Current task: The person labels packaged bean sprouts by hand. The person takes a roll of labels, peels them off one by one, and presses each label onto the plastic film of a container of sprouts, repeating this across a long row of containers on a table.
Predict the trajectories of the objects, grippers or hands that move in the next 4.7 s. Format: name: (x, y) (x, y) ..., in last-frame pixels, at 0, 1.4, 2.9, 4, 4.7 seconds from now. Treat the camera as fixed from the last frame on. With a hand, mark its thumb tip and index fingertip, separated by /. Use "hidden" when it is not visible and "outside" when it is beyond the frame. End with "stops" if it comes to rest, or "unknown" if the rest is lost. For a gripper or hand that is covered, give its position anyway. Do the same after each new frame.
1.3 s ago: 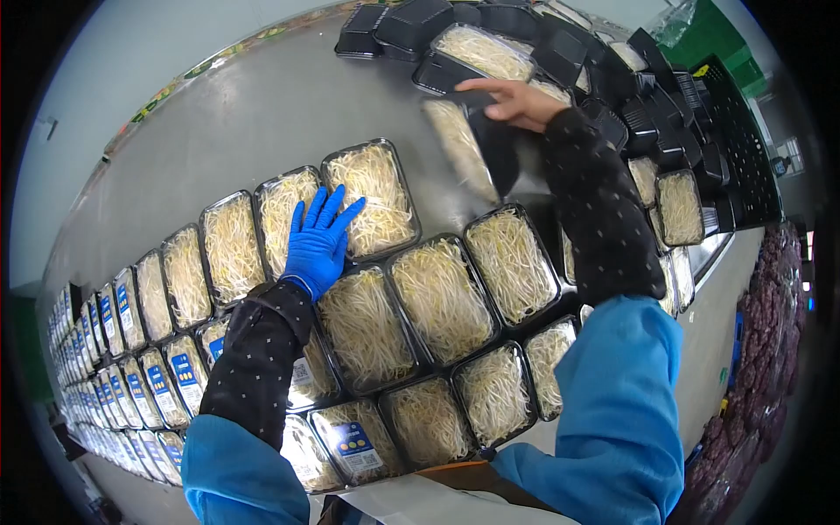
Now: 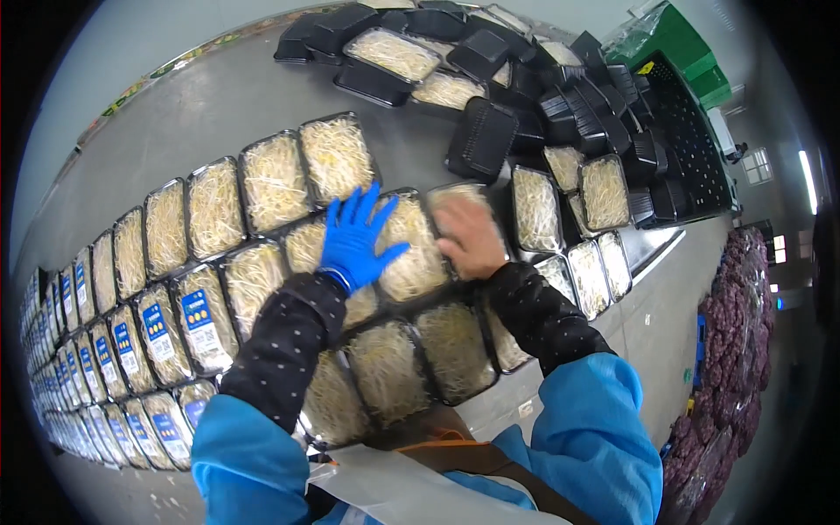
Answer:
strip of blue labels: (407, 488) (326, 423) (342, 472) (352, 462) (354, 458)
blue and white label: hidden hidden (324, 474) (366, 375) (309, 411)
left hand: (402, 246)/(393, 199) (332, 463)/(330, 450) (326, 480)/(323, 473) (351, 490)/(342, 478) (348, 467)/(342, 459)
right hand: (442, 245)/(441, 210) (345, 446)/(366, 427) (336, 474)/(326, 465) (368, 382)/(360, 364) (362, 447)/(356, 441)

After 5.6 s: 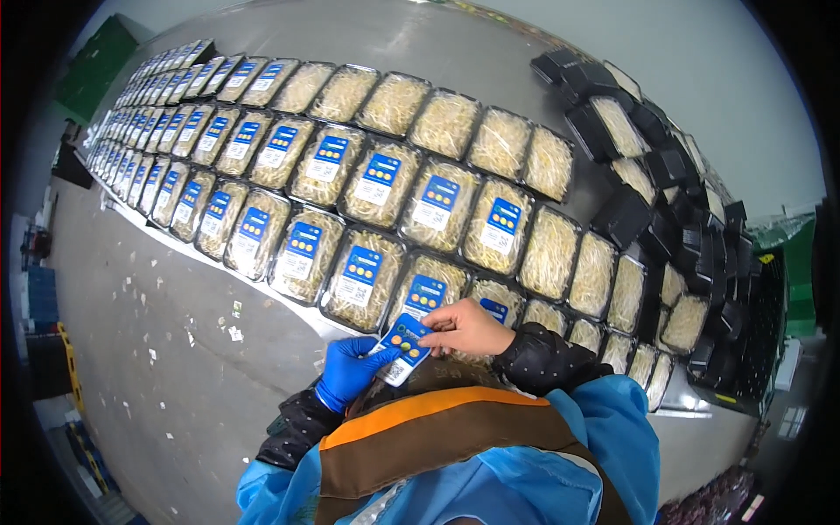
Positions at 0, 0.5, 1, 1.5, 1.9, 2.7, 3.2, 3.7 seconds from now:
strip of blue labels: (399, 357) (330, 336) (325, 316) (308, 331) (278, 281) (247, 239) (251, 250) (271, 258)
blue and white label: (407, 341) (406, 97) (394, 97) stops
blue and white label: hidden hidden hidden hidden (356, 112) (347, 88) stops
blue and white label: hidden hidden hidden hidden hidden (250, 229) (314, 89) (307, 81)
left hand: (393, 349)/(393, 347) (331, 362)/(336, 355) (313, 345)/(322, 336) (301, 307)/(305, 315) (284, 306)/(287, 300) (248, 236)/(248, 231) (247, 260)/(248, 250) (270, 250)/(271, 246)
right hand: (424, 342)/(420, 333) (408, 96)/(419, 82) (345, 216)/(337, 199) (335, 324)/(328, 323) (361, 110)/(369, 98) (254, 219)/(259, 221) (312, 89)/(323, 73) (282, 246)/(282, 244)

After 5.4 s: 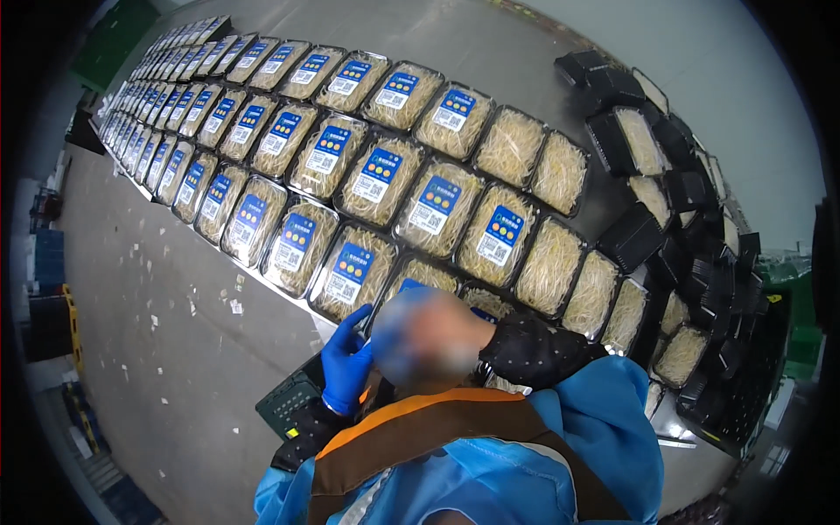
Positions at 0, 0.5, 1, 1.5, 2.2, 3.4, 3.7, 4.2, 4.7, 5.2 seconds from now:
strip of blue labels: (391, 344) (349, 415) (320, 447) (407, 395) (417, 374) (422, 400) (440, 413) (447, 415) (488, 412) (471, 429)
blue and white label: hidden hidden hidden (406, 392) (550, 159) stops
blue and white label: hidden hidden hidden hidden (418, 371) (547, 253) stops
blue and white label: hidden hidden hidden hidden hidden hidden (445, 404) (519, 347) (522, 356) (522, 356)
blue and white label: hidden hidden hidden hidden hidden hidden hidden hidden (492, 402) (584, 271)
left hand: (377, 341)/(375, 329) (360, 438)/(357, 432) (334, 463)/(338, 460) (400, 382)/(397, 379) (417, 384)/(413, 375) (422, 393)/(426, 377) (438, 409)/(436, 399) (440, 420)/(440, 409) (494, 416)/(479, 399) (469, 442)/(459, 429)
right hand: (410, 345)/(404, 346) (503, 125)/(510, 119) (448, 187)/(443, 153) (407, 401)/(404, 398) (548, 164)/(556, 142) (511, 302)/(524, 273) (471, 399)/(467, 393) (519, 360)/(536, 330) (519, 392)/(514, 388) (590, 272)/(594, 252)

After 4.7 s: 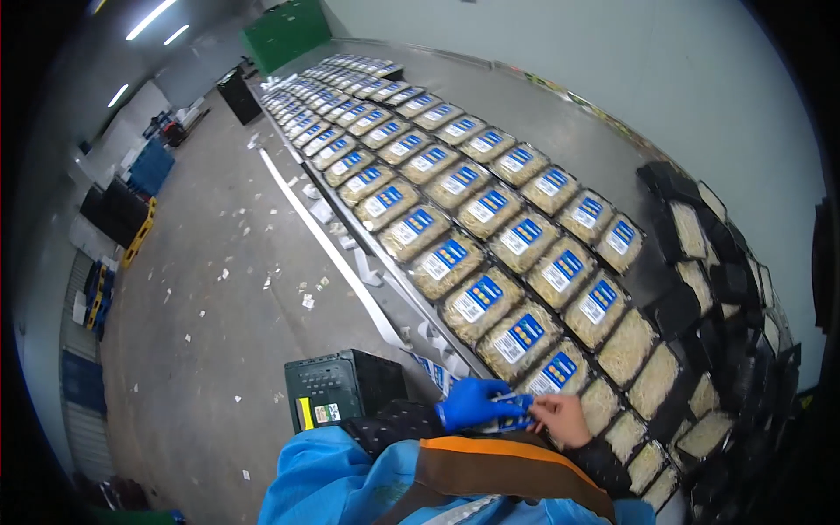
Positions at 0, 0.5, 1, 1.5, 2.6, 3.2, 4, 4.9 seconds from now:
strip of blue labels: (505, 413) (466, 430) (496, 431) (486, 449) (474, 479) (509, 493) (528, 486) outside
blue and white label: (513, 407) (627, 334) stops
blue and white label: hidden hidden (516, 425) (596, 408) (555, 374) stops
blue and white label: hidden hidden hidden (509, 448) (613, 436) (591, 412) stops
blue and white label: hidden hidden hidden hidden hidden (520, 499) (651, 372) (656, 375)
blue and white label: hidden hidden hidden hidden hidden hidden (541, 482) (619, 440)
left hand: (511, 411)/(503, 398) (474, 439)/(470, 427) (520, 427)/(531, 414) (499, 461)/(495, 454) (485, 494)/(484, 489) (519, 511)/(514, 493) (550, 501)/(548, 494) outside
right hand: (541, 404)/(537, 402) (630, 333)/(638, 319) (560, 415)/(559, 397) (609, 400)/(610, 390) (621, 434)/(629, 421) (530, 503)/(524, 502) (653, 373)/(667, 350) (662, 388)/(672, 379)

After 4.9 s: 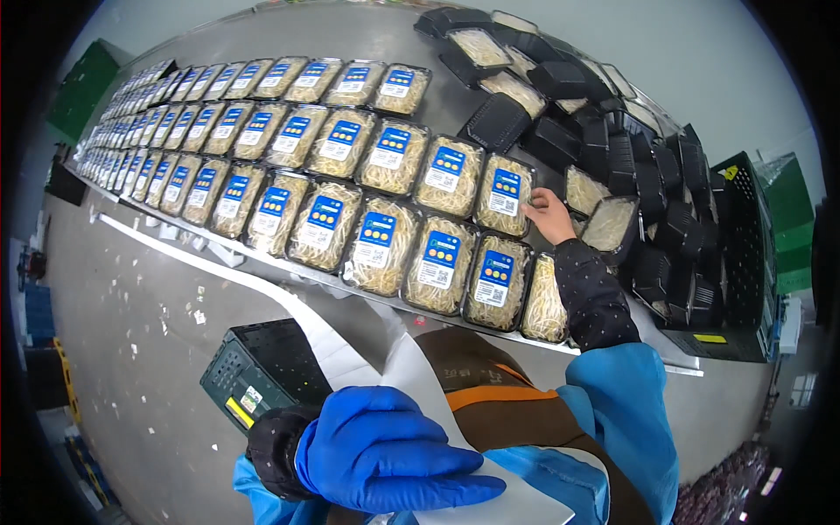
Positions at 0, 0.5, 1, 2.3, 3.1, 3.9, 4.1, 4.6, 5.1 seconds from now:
strip of blue labels: (427, 407) (426, 343) (638, 412) stops
black tray of bean sprouts: (497, 122) (485, 126) (447, 101) (443, 110) stops
black tray of bean sprouts: (609, 224) (609, 224) (609, 224) (609, 224) (627, 337) (636, 322) (636, 322) (636, 322) hidden
black tray of bean sprouts: (584, 190) (584, 190) (584, 190) (584, 190) (552, 236) (569, 232) (569, 232) (569, 232) (550, 232)
black tray of bean sprouts: hidden hidden hidden (649, 275) (649, 275) (657, 264) (664, 262) (605, 251) hidden
black tray of bean sprouts: hidden hidden hidden hidden (685, 298) (682, 300) (664, 317) (652, 336) hidden
left hand: (442, 498)/(494, 483) (491, 337)/(543, 301) (429, 130)/(430, 97) (437, 120)/(436, 93) (516, 220)/(522, 183) (651, 250)/(641, 245) (652, 272)/(654, 260) (598, 296)/(608, 289) (531, 297)/(514, 269)
right hand: (523, 204)/(532, 192) (495, 125)/(501, 134) (466, 125)/(476, 114) (533, 158)/(542, 144) (637, 354)/(636, 338) (680, 316)/(672, 317) (668, 335)/(663, 329) (661, 336)/(673, 325) (548, 233)/(548, 198)

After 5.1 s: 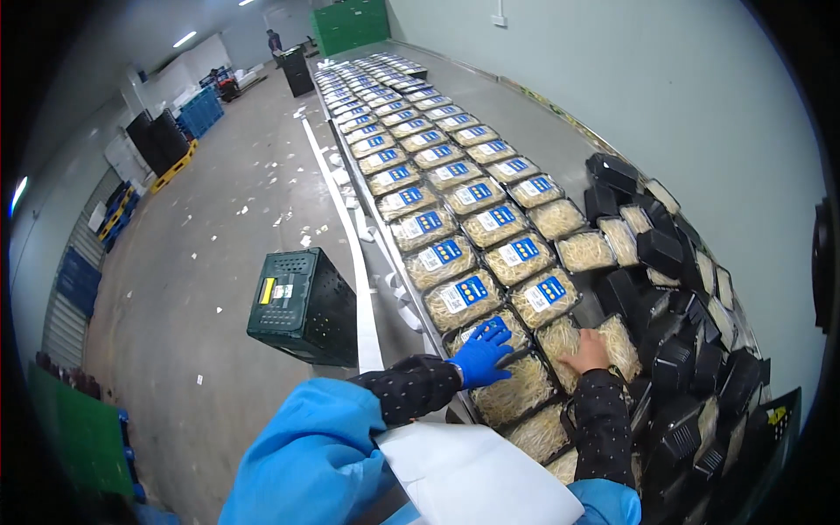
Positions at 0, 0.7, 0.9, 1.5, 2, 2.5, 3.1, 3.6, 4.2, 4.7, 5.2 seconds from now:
strip of blue labels: (472, 479) (472, 479) (472, 479) (389, 249) (259, 227) (323, 272) (392, 249) (393, 255) (356, 271) (377, 247) (409, 264)
black tray of bean sprouts: (618, 348) (596, 343) (606, 325) (559, 240) (560, 170) (582, 167) (534, 141) (534, 141) (551, 162) (530, 138) (530, 138)
blue and white label: hidden hidden hidden hidden hidden hidden (395, 170) (535, 145) (553, 160) (531, 136) (531, 136)
blue and white label: hidden hidden hidden hidden hidden hidden hidden (403, 203) (380, 215) (401, 187) (481, 200)
left hand: (507, 376)/(513, 347) (388, 252)/(402, 249) (306, 167)/(347, 163) (358, 168)/(368, 163) (296, 221)/(290, 221) (334, 224)/(335, 231) (394, 181)/(397, 183) (396, 205)/(398, 211) (374, 213)/(374, 215) (400, 184)/(405, 186) (407, 214)/(411, 216)
right hand: (565, 354)/(585, 329) (612, 340)/(621, 333) (634, 311)/(637, 308) (589, 238)/(587, 239) (586, 174)/(587, 179) (596, 166)/(597, 177) (409, 180)/(408, 180) (537, 146)/(545, 152) (564, 164)/(586, 170) (488, 154)/(490, 154) (498, 201)/(499, 204)

